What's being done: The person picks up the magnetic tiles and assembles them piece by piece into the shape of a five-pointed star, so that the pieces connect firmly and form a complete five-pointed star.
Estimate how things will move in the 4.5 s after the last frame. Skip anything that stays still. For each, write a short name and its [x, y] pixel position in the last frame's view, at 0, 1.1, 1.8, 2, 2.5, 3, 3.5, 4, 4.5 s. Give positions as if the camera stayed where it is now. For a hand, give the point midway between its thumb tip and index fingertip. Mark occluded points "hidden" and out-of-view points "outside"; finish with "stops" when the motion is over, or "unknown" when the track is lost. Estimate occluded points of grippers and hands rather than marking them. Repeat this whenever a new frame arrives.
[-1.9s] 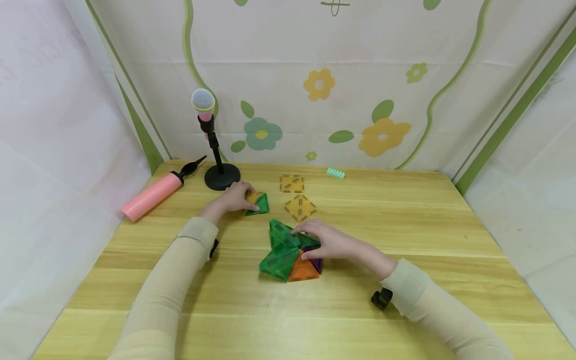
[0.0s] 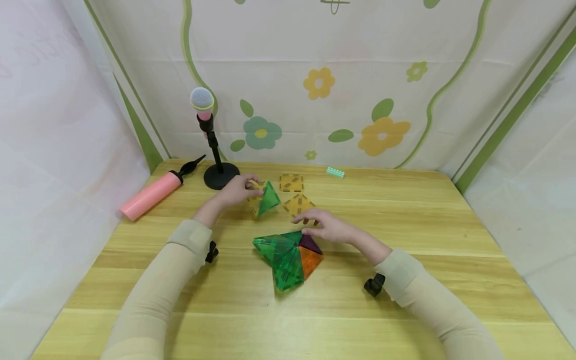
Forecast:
star-shaped magnetic tile assembly: [290, 258] [290, 258] [290, 258] [290, 258] [290, 258] [288, 259] [287, 254] [290, 250] [295, 246]
green and yellow magnetic tile pair: [265, 198] [288, 208] [292, 222] [291, 223] [288, 226] [288, 227] [281, 227] [277, 227] [276, 229]
yellow magnetic tile pair: [299, 205] [299, 205] [299, 205] [299, 205] [299, 205] [299, 207] [308, 206] [324, 206] [330, 207]
left hand: [262, 188] [286, 195] [288, 209] [287, 211] [285, 217] [284, 220] [276, 221] [269, 223] [267, 227]
right hand: [297, 228] [302, 205] [304, 218] [303, 219] [299, 225] [304, 216] [315, 216] [330, 215] [332, 208]

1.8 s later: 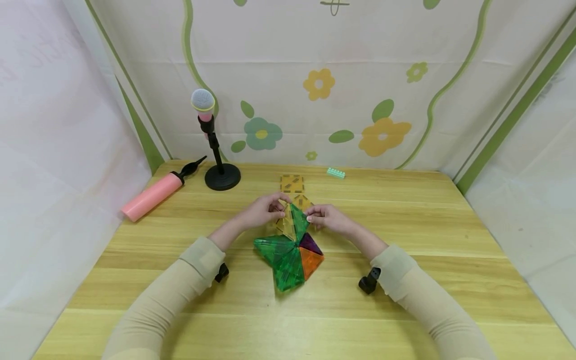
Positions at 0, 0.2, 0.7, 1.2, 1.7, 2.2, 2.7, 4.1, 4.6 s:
star-shaped magnetic tile assembly: [290, 258] [290, 258] [290, 258] [288, 260] [287, 255] [291, 250] [295, 246] [299, 243] [299, 243]
green and yellow magnetic tile pair: [292, 222] [292, 223] [289, 226] [288, 228] [282, 228] stops
yellow magnetic tile pair: [302, 203] [302, 203] [302, 203] [299, 208] [308, 207] [324, 206] [330, 207] [321, 201] [303, 203]
left hand: [289, 210] [288, 211] [285, 217] [285, 220] [276, 222] [270, 224] [267, 227] [277, 205] [290, 196]
right hand: [305, 219] [304, 219] [299, 226] [305, 217] [315, 217] [330, 215] [332, 208] [319, 202] [300, 204]

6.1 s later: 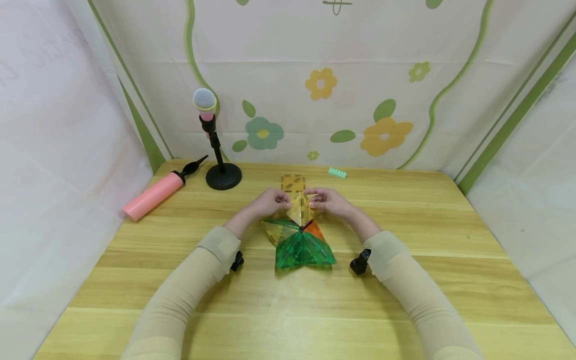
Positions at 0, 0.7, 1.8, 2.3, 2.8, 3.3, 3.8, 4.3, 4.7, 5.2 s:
yellow magnetic tile pair: [301, 209] [298, 213] [298, 213] [298, 213] [298, 213] [298, 213] [298, 213] [295, 212] [287, 211] [286, 211]
yellow magnetic tile pair: [293, 183] [293, 183] [293, 183] [295, 184] [306, 188] [318, 194] [318, 193] [321, 195] [327, 199] [329, 200]
left hand: [291, 206] [289, 213] [280, 230] [279, 230] [279, 230] [279, 230] [279, 230] [279, 231] [277, 234] [282, 208]
right hand: [306, 199] [303, 206] [304, 196] [304, 197] [317, 200] [330, 205] [317, 192] [319, 195] [325, 199] [329, 200]

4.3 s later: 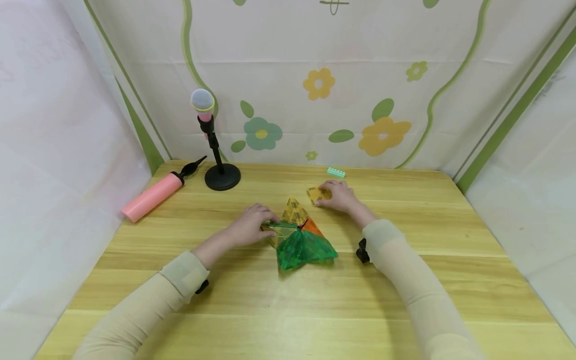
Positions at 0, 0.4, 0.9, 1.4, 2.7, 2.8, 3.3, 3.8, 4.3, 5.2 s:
green and yellow magnetic tile pair: [282, 232] [281, 234] [276, 234] [277, 235] [283, 245] stops
yellow magnetic tile pair: [294, 212] [286, 211] [285, 211] [285, 211] [277, 222] stops
yellow magnetic tile pair: [320, 195] [326, 199] [328, 200] [328, 200] [328, 200] [328, 199] [333, 200] [333, 201] [336, 199] [311, 193]
left hand: [278, 231] [276, 234] [281, 208] [282, 208] [271, 222] [271, 222] [270, 223] [270, 223] [270, 223] [286, 190]
right hand: [317, 195] [324, 199] [327, 200] [328, 199] [328, 200] [328, 200] [333, 201] [332, 203] [334, 201] [308, 195]

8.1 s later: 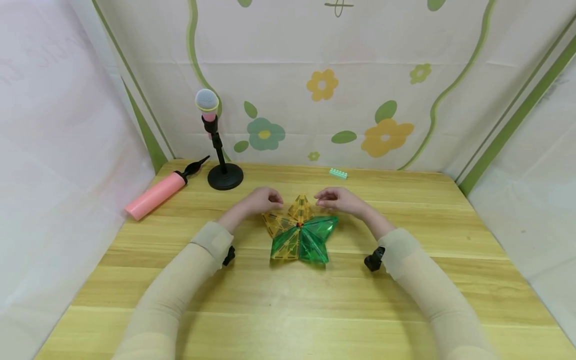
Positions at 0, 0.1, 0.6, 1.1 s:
left hand: [282, 207] [279, 207] [265, 214] unknown
right hand: [317, 201] [321, 204] [333, 218] unknown

